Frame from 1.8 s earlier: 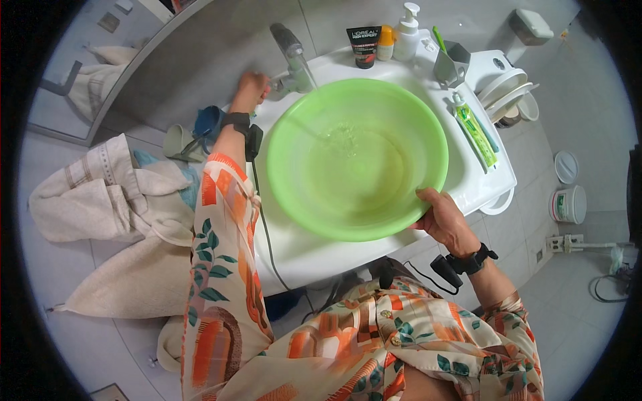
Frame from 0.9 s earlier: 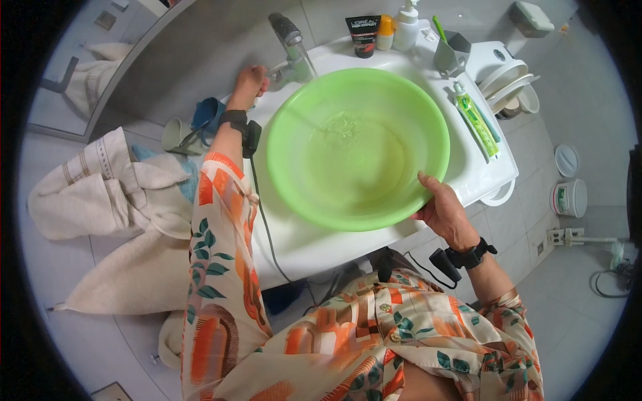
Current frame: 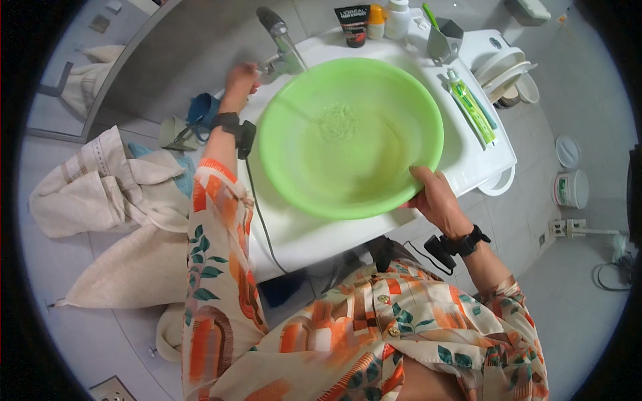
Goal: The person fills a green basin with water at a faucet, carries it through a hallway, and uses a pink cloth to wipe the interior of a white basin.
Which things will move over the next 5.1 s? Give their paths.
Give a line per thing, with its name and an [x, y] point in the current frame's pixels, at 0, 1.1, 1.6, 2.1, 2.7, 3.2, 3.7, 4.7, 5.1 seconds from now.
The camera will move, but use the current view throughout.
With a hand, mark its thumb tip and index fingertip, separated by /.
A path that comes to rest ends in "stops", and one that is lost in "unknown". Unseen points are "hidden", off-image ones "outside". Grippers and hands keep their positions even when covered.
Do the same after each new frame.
left hand: [254, 64]/[257, 68] [292, 220]/[291, 219] [291, 223]/[289, 220] [278, 223]/[277, 218] [275, 226]/[275, 221] [281, 227]/[281, 226] [275, 223]/[276, 222] [276, 228]/[277, 226] [279, 231]/[279, 229]
right hand: [414, 167]/[403, 168] [423, 146]/[411, 146] [423, 149]/[411, 149] [442, 184]/[441, 174] [423, 197]/[424, 185] [422, 201]/[423, 187] [419, 195]/[418, 180] [442, 162]/[441, 152] [444, 52]/[460, 54]

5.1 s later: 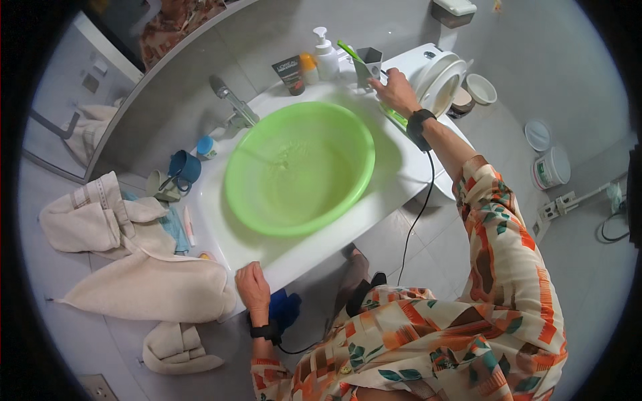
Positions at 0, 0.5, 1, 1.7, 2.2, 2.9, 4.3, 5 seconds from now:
white pump bottle: [326, 58] [326, 58] [326, 58] [326, 58] [326, 58] [333, 55] [317, 58] [313, 62]
small bottle with orange cap: [309, 69] [309, 69] [309, 69] [309, 69] [309, 69] [309, 69] [309, 69] [295, 71]
right hand: [371, 77]/[388, 75] [369, 75]/[379, 78] [365, 73]/[374, 74] [364, 150]/[366, 150] [321, 91]/[328, 85] [322, 77]/[339, 62] [304, 84]/[331, 64] [307, 82]/[326, 65]

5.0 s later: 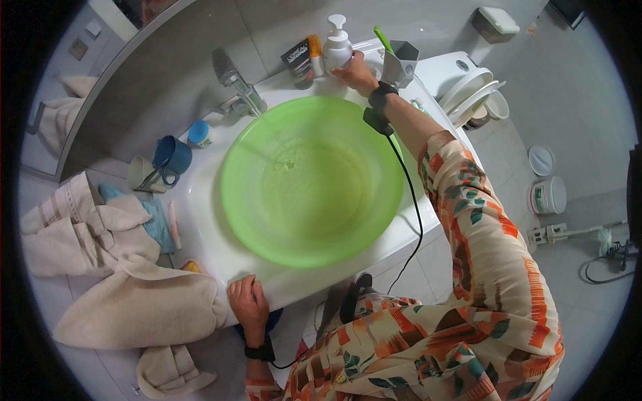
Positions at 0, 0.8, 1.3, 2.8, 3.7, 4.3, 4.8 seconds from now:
right hand: [327, 71]/[350, 55] [331, 69]/[347, 56] [336, 72]/[348, 68] [405, 63]/[409, 75] [415, 72]/[418, 75] [438, 168]/[444, 152] [397, 212]/[398, 205]

